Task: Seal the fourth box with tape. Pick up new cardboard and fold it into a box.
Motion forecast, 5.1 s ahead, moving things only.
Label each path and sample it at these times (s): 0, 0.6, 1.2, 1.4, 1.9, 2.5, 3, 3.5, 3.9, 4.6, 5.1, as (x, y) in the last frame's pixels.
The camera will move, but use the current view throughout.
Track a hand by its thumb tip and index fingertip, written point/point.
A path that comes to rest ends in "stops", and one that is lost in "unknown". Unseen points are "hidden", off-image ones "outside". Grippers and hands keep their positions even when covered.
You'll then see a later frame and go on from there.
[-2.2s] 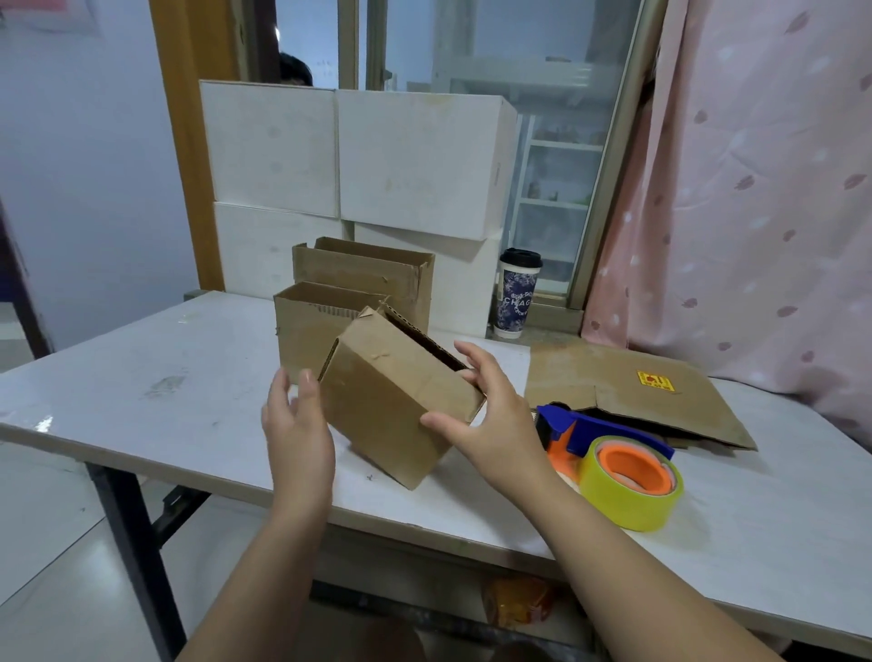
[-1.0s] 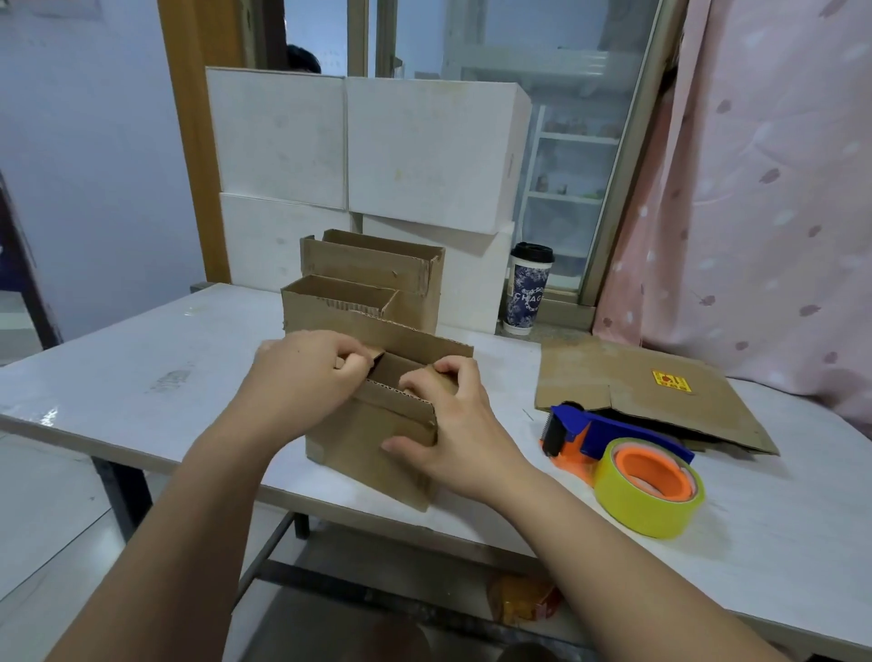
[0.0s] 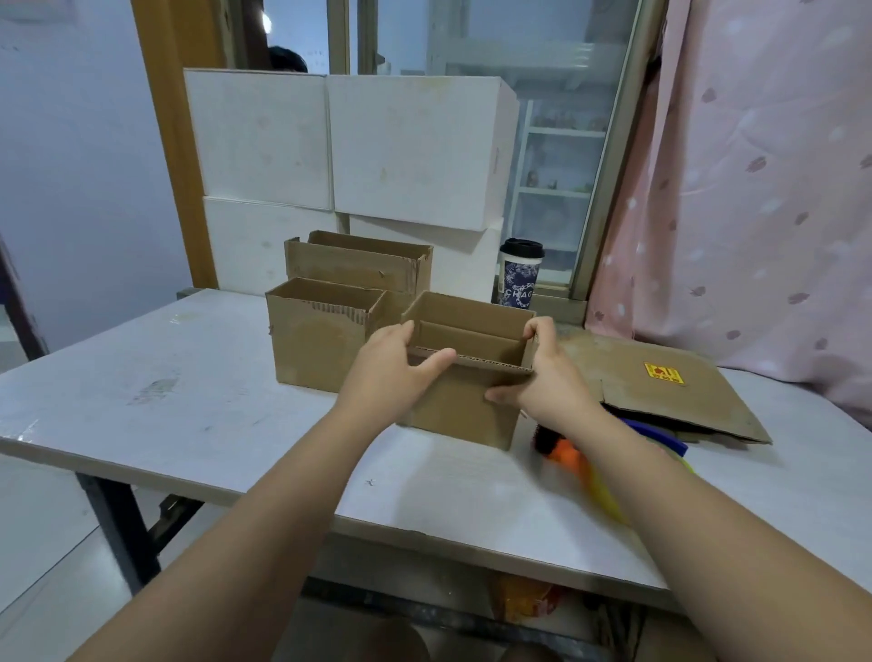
small brown cardboard box: (465, 373) (491, 315) (499, 292) (501, 282) stops
cardboard box with yellow sticker: (654, 385) (654, 385) (654, 385) (654, 385) (615, 383) (651, 339) (604, 253) (449, 355) (414, 383) (429, 381) (426, 381)
left hand: (451, 346)/(410, 313) (438, 322)/(436, 318) (470, 305)/(451, 274) (483, 317)/(460, 259) (539, 348)/(521, 361) (599, 301)/(568, 330) (567, 251)/(548, 215) (347, 257)/(334, 223) (323, 263)/(321, 232) (344, 280)/(396, 279) (354, 278)/(356, 259)
right hand: (484, 391)/(522, 340) (501, 347)/(529, 305) (512, 321)/(544, 275) (523, 324)/(561, 270) (654, 375)/(677, 365) (746, 352)/(778, 352) (702, 241)/(700, 234) (525, 280)/(538, 227) (496, 356)/(525, 266) (521, 260)/(494, 248) (502, 317)/(500, 282)

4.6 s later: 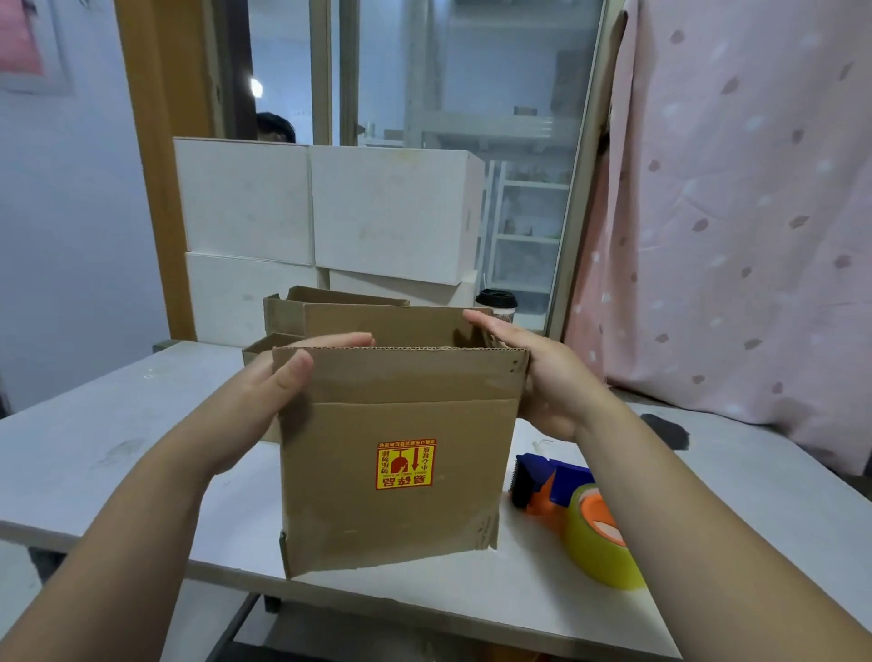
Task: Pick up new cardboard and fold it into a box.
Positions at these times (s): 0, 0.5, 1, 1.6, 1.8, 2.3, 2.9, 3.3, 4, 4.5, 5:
cardboard box with yellow sticker: (398, 444) (397, 442) (396, 445) (373, 376) (390, 366) (400, 360) (396, 399) (415, 451) (402, 453) (403, 455) (405, 466)
left hand: (311, 357)/(366, 344) (326, 345)/(328, 326) (320, 352)/(294, 305) (242, 346)/(237, 303) (274, 346)/(263, 308) (306, 397)/(318, 397) (269, 451)/(318, 436) (312, 480)/(335, 451) (319, 415)/(339, 410) (329, 400)/(285, 363) (369, 394)/(358, 352)
right hand: (486, 323)/(460, 311) (471, 375)/(469, 340) (467, 352)/(475, 324) (468, 381)/(463, 358) (453, 383)/(450, 371) (387, 510)/(412, 388) (440, 439)/(508, 348) (462, 515)/(527, 421) (441, 483)/(483, 431) (482, 428)/(515, 373) (467, 410)/(449, 407)

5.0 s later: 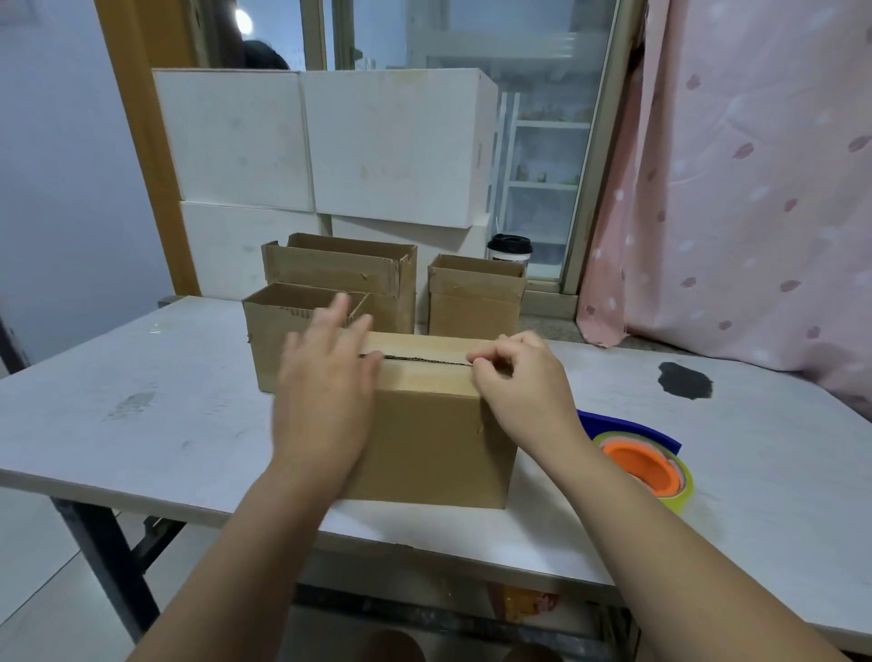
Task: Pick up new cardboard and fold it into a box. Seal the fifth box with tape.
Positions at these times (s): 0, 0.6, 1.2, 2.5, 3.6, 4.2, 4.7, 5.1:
blue and orange tape dispenser with yellow tape: (634, 464) (616, 467) (628, 439) (430, 295) (350, 288) (322, 288) (310, 290) (302, 296)
left hand: (374, 341)/(361, 297) (460, 365)/(443, 340) (459, 363)/(440, 344) (400, 328)/(417, 304) (305, 332)/(309, 331) (306, 330)/(313, 356) (309, 337)/(317, 367) (306, 337)/(309, 375)
right hand: (480, 357)/(461, 355) (617, 440)/(584, 417) (641, 458)/(643, 459) (458, 274)/(452, 242) (383, 277)/(385, 235) (375, 308)/(388, 233) (373, 306)/(383, 234) (373, 307)/(374, 238)

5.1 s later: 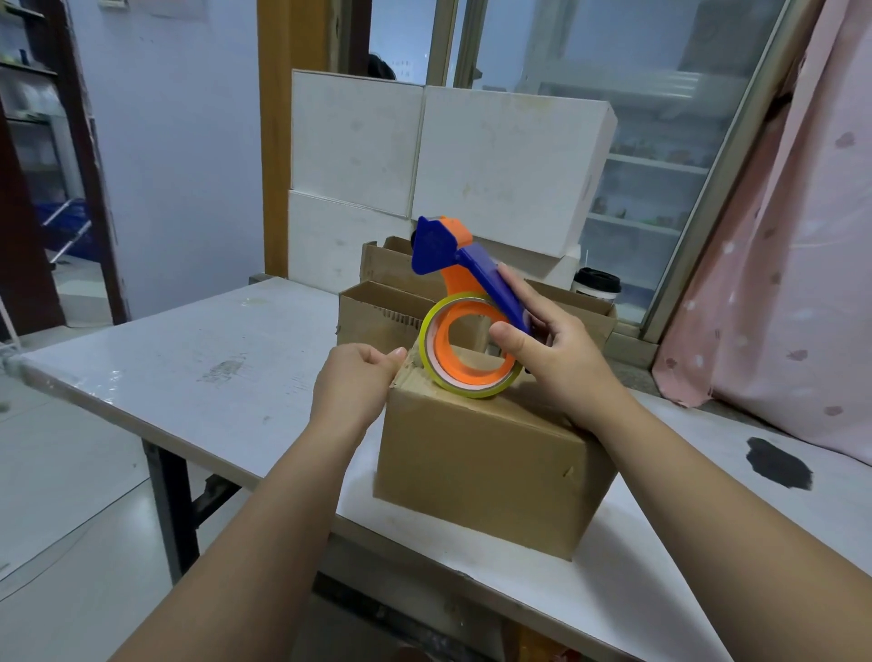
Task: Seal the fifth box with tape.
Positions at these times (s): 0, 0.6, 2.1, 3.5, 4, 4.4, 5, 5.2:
cardboard box with yellow sticker: (488, 453) (484, 454) (512, 458) (529, 459) stops
blue and orange tape dispenser with yellow tape: (466, 314) (468, 313) (531, 332) (604, 359) (620, 355) (641, 366) (671, 361) (692, 376)
left hand: (400, 341)/(397, 379) (419, 340)/(421, 327) (427, 366)/(432, 337) (553, 415)/(500, 350) (552, 417)/(501, 344) (551, 416)/(500, 342) (553, 416)/(499, 351) (556, 416)/(507, 345)
right hand: (490, 328)/(499, 259) (489, 324)/(497, 255) (549, 345)/(541, 275) (623, 360)/(601, 295) (642, 370)/(643, 302) (660, 356)/(645, 302) (695, 376)/(699, 303) (717, 383)/(716, 319)

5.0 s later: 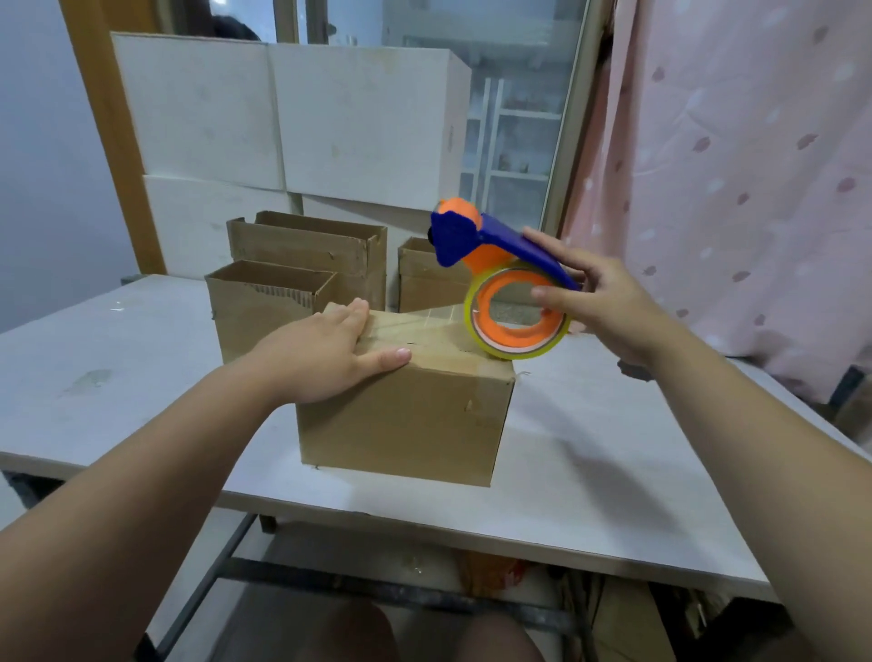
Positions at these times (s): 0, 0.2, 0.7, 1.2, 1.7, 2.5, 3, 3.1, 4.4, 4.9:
cardboard box with yellow sticker: (403, 399) (403, 396) (404, 397) (405, 397) (405, 397) (406, 399) (404, 393) (403, 394) (398, 382) (401, 381)
blue and orange tape dispenser with yellow tape: (507, 284) (523, 294) (532, 307) (554, 299) (553, 311) (553, 365) (549, 362) (549, 362) (556, 385) (584, 400)
left hand: (409, 351)/(371, 305) (410, 351)/(376, 298) (408, 351)/(374, 299) (411, 353)/(375, 300) (411, 353)/(375, 300) (412, 343)/(418, 315) (471, 376)/(449, 333) (482, 378)/(444, 341) (523, 374)/(512, 312) (519, 367)/(513, 310)
right hand: (526, 294)/(521, 228) (543, 295)/(533, 239) (555, 296)/(533, 251) (576, 317)/(574, 273) (574, 320)/(567, 270) (568, 382)/(568, 331) (542, 352)/(567, 330) (536, 352)/(557, 317) (553, 370)/(559, 313) (584, 393)/(581, 330)

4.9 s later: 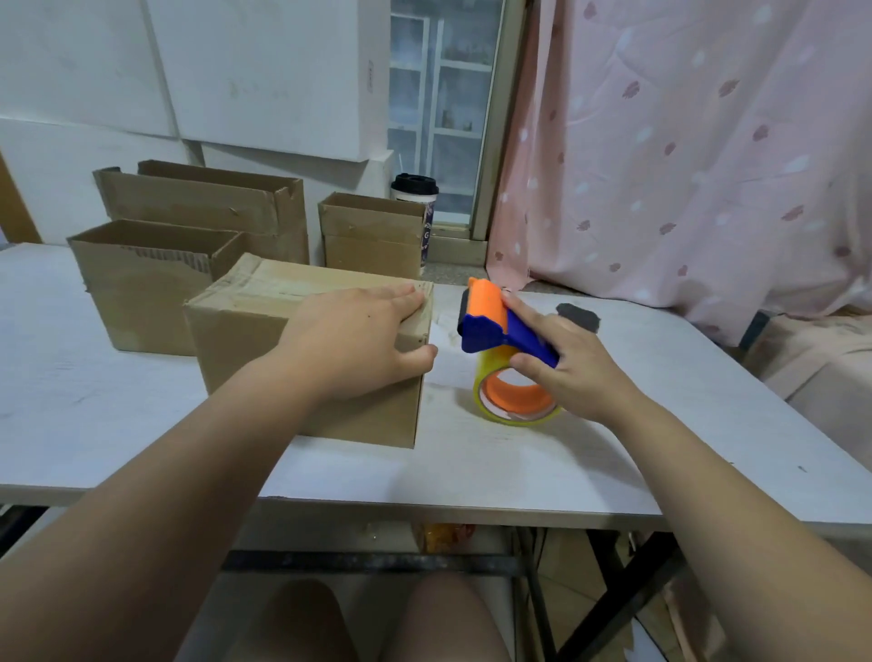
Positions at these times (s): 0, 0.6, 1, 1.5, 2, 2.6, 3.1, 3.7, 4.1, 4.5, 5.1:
cardboard box with yellow sticker: (312, 351) (312, 350) (311, 349) (309, 350) (312, 348) (314, 336) (315, 330) (327, 329) (332, 328) (368, 332) (353, 332)
blue and orange tape dispenser with yellow tape: (511, 358) (535, 368) (549, 346) (549, 322) (545, 306) (529, 326) (541, 392) (548, 409) (547, 408) (562, 374) (540, 270)
left hand: (443, 327)/(436, 266) (444, 328)/(439, 267) (437, 334)/(457, 265) (424, 334)/(431, 306) (417, 330)/(423, 321) (447, 374)/(419, 341) (451, 398)/(411, 357) (409, 337)/(427, 303) (420, 334)/(422, 344) (374, 319)/(427, 283) (458, 295)/(517, 334)
right hand: (511, 351)/(507, 284) (514, 356)/(502, 298) (501, 326)/(471, 284) (467, 304)/(445, 284) (457, 299)/(448, 289) (448, 320)/(470, 319) (486, 348)/(527, 385) (519, 355)/(513, 395) (520, 352)/(521, 391) (544, 320)/(532, 357) (544, 196)/(521, 266)

